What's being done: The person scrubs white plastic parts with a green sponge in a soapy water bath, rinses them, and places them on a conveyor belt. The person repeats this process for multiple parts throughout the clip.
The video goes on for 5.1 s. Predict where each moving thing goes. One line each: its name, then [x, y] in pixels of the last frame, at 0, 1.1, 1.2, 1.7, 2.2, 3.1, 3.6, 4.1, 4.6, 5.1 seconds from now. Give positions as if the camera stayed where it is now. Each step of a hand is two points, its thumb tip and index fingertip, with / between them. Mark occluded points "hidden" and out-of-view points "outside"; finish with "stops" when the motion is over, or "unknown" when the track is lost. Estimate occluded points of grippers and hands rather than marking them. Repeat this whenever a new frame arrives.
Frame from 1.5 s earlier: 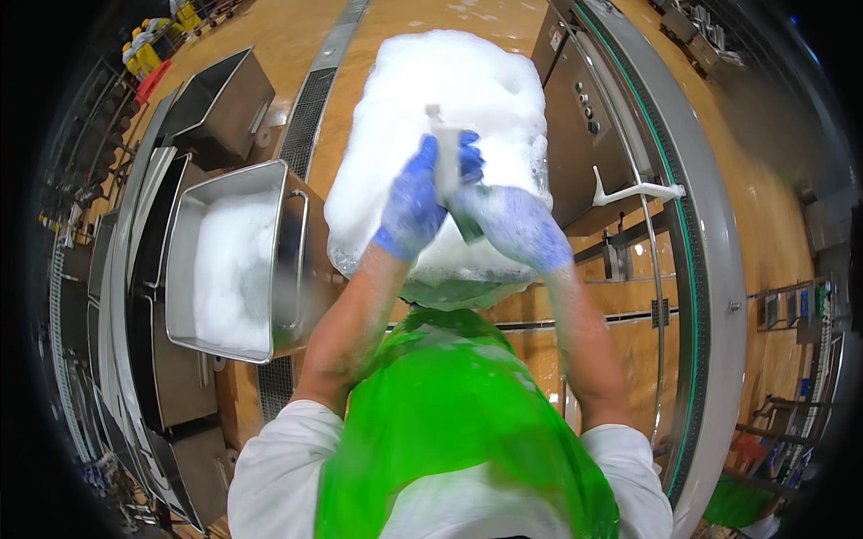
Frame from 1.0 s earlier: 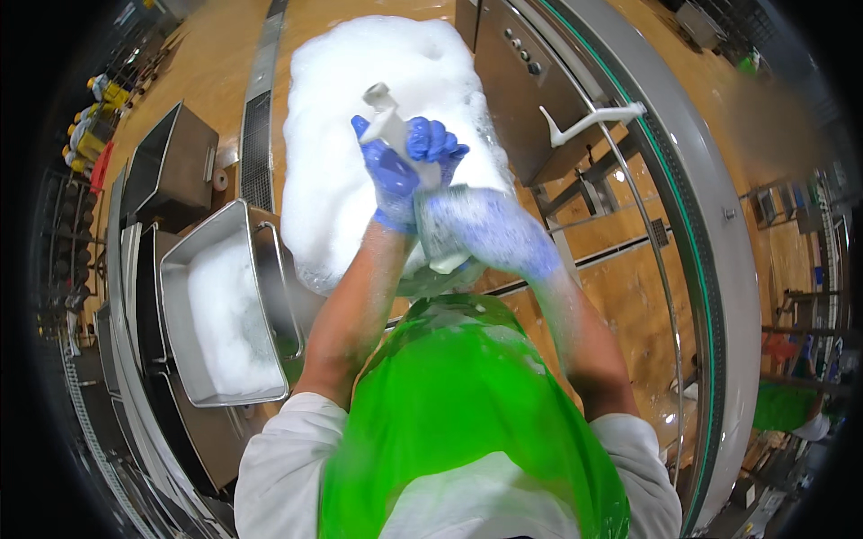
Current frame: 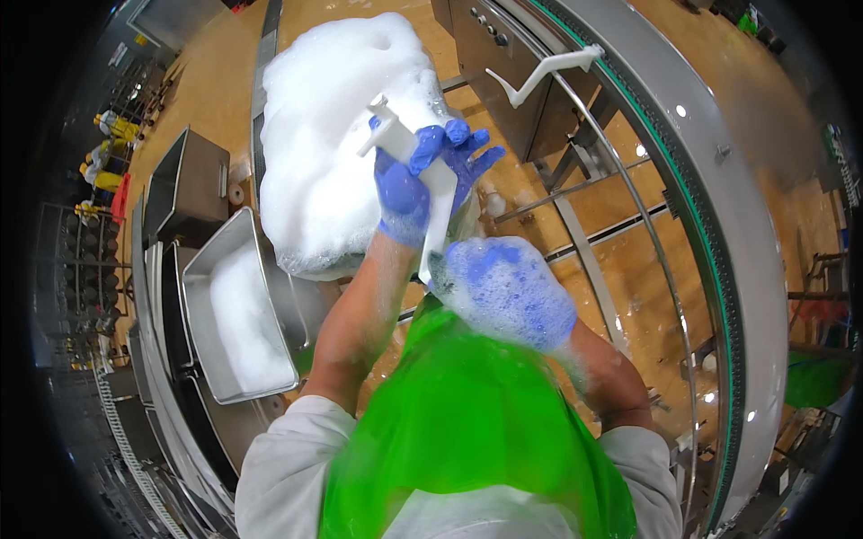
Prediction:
green scouring sponge: [440, 269] [556, 241] [550, 270] [582, 314] [579, 276] [507, 197] [508, 213] [411, 137] [378, 130] [350, 125]
white plastic hook-shaped part: [438, 186] [554, 206] [554, 147] [584, 59] [573, 85] [564, 89] stops
white plastic hook-shaped part: hidden hidden hidden hidden hidden hidden [336, 101] [384, 149] [375, 154] [368, 158]
left hand: [363, 136]/[414, 165] [555, 171]/[567, 164] [556, 145]/[565, 130] [591, 63]/[593, 42] [552, 78]/[560, 65] [334, 128]/[328, 127] [289, 88]/[299, 84] [322, 125]/[352, 116] [338, 120]/[353, 124] [330, 102]/[334, 104]
right hand: [457, 283]/[456, 267] [553, 264]/[555, 245] [556, 280]/[555, 262] [591, 311]/[587, 302] [586, 279]/[587, 261] [519, 213]/[514, 191] [514, 219]/[506, 203] [417, 155]/[409, 138] [366, 160]/[383, 142] [343, 142]/[360, 131]

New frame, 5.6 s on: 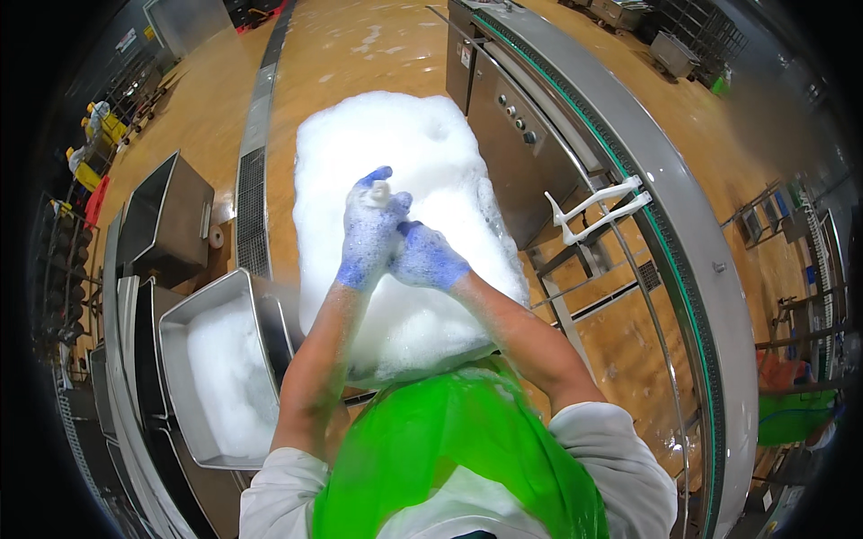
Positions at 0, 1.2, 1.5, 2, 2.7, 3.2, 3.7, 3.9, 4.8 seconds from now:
green scouring sponge: hidden [408, 252] [447, 251] [405, 266] [447, 257] [426, 290] [387, 287] [405, 274] hidden
white plastic hook-shaped part: [379, 199] [378, 314] [394, 276] [382, 237] [365, 250] [358, 257] [331, 212] [362, 260] [362, 229]
left hand: [402, 193]/[390, 175] [323, 289]/[352, 289] [303, 233]/[337, 241] [344, 172]/[376, 180] [304, 195]/[340, 204] [271, 217]/[316, 219] [304, 193]/[341, 209] [285, 207]/[325, 233] [318, 188]/[347, 185]
right hand: [386, 253]/[393, 240] [414, 264]/[403, 253] [453, 228]/[426, 246] [396, 278]/[403, 265] [440, 249]/[439, 250] [424, 289]/[427, 280] [391, 294]/[381, 279] [408, 276]/[406, 265] [403, 302]/[399, 283]

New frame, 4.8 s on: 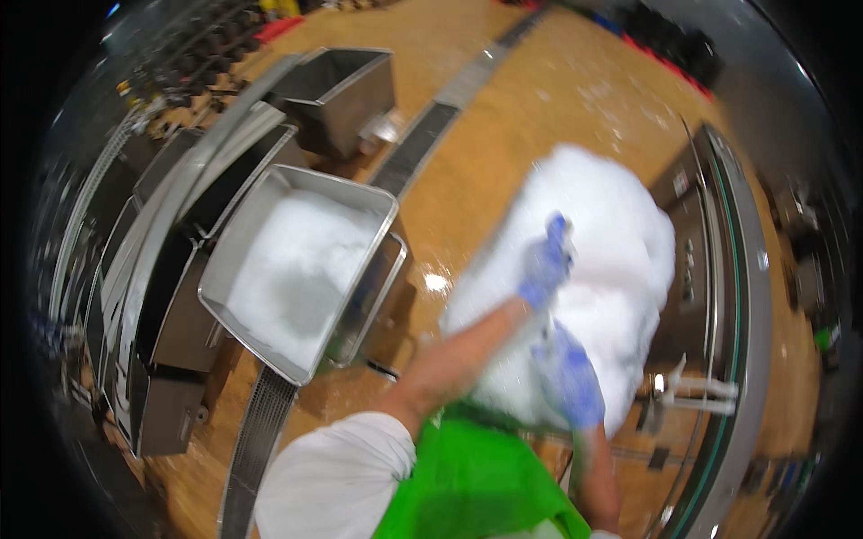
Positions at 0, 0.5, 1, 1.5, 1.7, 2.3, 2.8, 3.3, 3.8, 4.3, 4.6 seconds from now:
green scouring sponge: hidden hidden [623, 305] [586, 282] [580, 287] [570, 270] [574, 273] [573, 274] [568, 268] [570, 272] hidden
white plastic hook-shaped part: [558, 276] [572, 261] [612, 276] [587, 249] [585, 251] [580, 239] [585, 243] [584, 243] [580, 236] [582, 241] hidden
left hand: [557, 217]/[570, 231] [585, 228]/[591, 245] [618, 281]/[622, 285] [586, 278]/[591, 260] [587, 276]/[577, 261] [573, 265]/[573, 253] [582, 267]/[574, 259] [581, 267]/[573, 259] [574, 264]/[568, 252] [578, 274]/[571, 257] [588, 321]/[582, 307]
right hand: [547, 358]/[553, 341] [614, 302]/[611, 294] [604, 323]/[652, 294] [652, 503]/[651, 502] [528, 506]/[538, 505] [476, 535]/[462, 525] [473, 536]/[465, 528] outside/[475, 531] [472, 536]/[467, 528] [467, 530]/[456, 525] [552, 495]/[555, 493]

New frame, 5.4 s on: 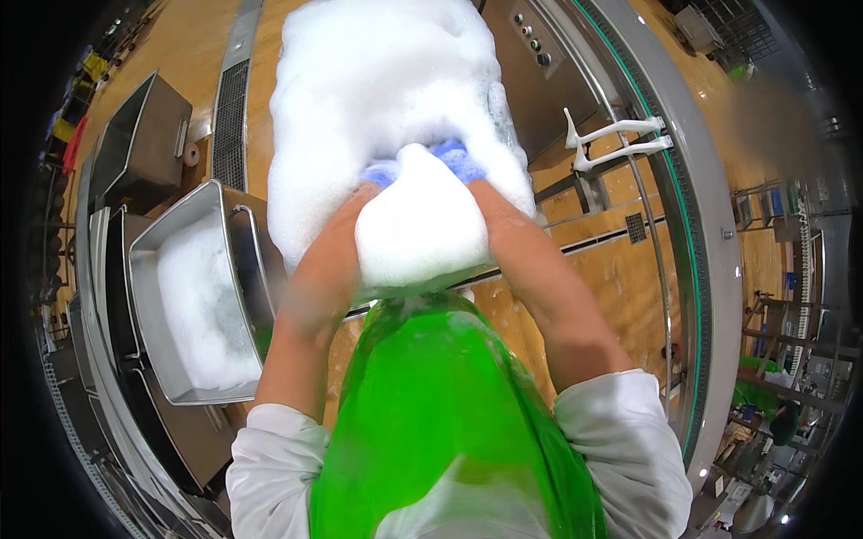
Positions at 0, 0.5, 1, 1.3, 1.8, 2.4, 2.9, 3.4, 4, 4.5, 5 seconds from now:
green scouring sponge: hidden [382, 93] [390, 100] [402, 107] [423, 119] [400, 116] [384, 71] [421, 97] [455, 65] [402, 102] [418, 58]
white plastic hook-shaped part: hidden [357, 112] [347, 116] [355, 130] [358, 135] [363, 113] [381, 107] [410, 169] [381, 122] [396, 181] [399, 170]
left hand: [390, 158]/[385, 147] [309, 74]/[349, 60] [290, 81]/[332, 57] [270, 79]/[319, 66] [299, 74]/[332, 75] [330, 81]/[377, 68] [359, 83]/[411, 75] [392, 84]/[427, 108] [342, 73]/[406, 119] [350, 79]/[429, 113] [413, 106]/[430, 133]
right hand: [415, 147]/[416, 138] [383, 115]/[378, 93] [388, 125]/[380, 103] [382, 157]/[382, 160] [434, 126]/[423, 117] [393, 118]/[407, 112] [387, 79]/[400, 60] [406, 80]/[424, 84] [453, 66]/[439, 50] [423, 107]/[397, 86] [408, 66]/[420, 66]

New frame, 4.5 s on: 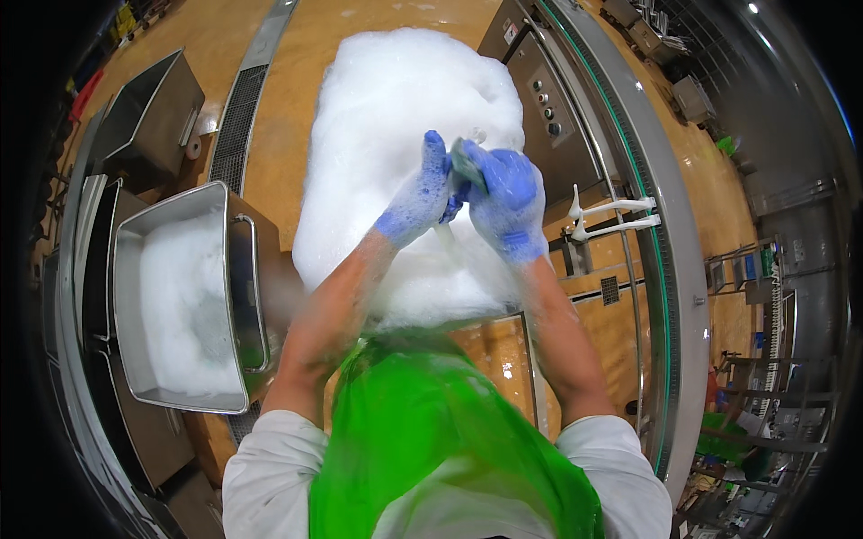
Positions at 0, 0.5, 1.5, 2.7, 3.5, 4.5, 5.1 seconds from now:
green scouring sponge: [467, 163] [486, 127] [483, 162] [473, 155] [515, 177] [471, 131] [525, 114]
white plastic hook-shaped part: [445, 229] [450, 220] [442, 232] [444, 180] [438, 145] [414, 233] [443, 205]
left hand: [433, 130]/[482, 177] [476, 169]/[481, 195] [464, 154]/[467, 183] [460, 184]/[461, 181] [445, 151]/[451, 146] [458, 174]/[460, 170] [475, 173]/[457, 191]
right hand: [481, 171]/[468, 149] [479, 133]/[483, 133] [479, 155]/[470, 162] [464, 150]/[467, 159] [506, 185]/[495, 173] [465, 153]/[463, 135] [531, 123]/[517, 105]

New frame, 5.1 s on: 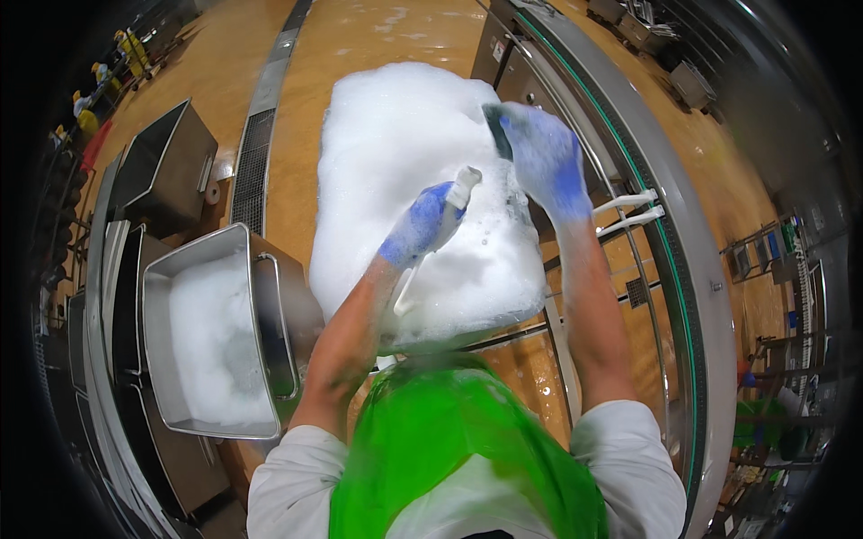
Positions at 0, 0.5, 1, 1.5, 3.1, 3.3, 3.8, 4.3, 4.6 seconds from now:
green scouring sponge: [499, 129] [464, 207] [478, 219] [439, 200] [521, 204] [509, 174] [485, 222] [541, 234] [552, 213]
white plastic hook-shaped part: [442, 226] [452, 176] [438, 191] [431, 263] [473, 182] [416, 277] [372, 265] [468, 210] [483, 246]
left hand: [467, 192]/[454, 211] [453, 196]/[449, 188] [434, 187]/[432, 177] [452, 191]/[456, 183] [493, 213]/[487, 207] [500, 205]/[489, 202] [462, 242]/[449, 227] [468, 236]/[484, 210] [493, 261]/[500, 254]
right hand: [506, 137]/[490, 122] [469, 194]/[463, 181] [468, 202]/[462, 184] [448, 205]/[437, 195] [515, 207]/[513, 192] [500, 182]/[505, 168] [495, 236]/[488, 224] [538, 238]/[533, 228] [557, 214]/[553, 204]

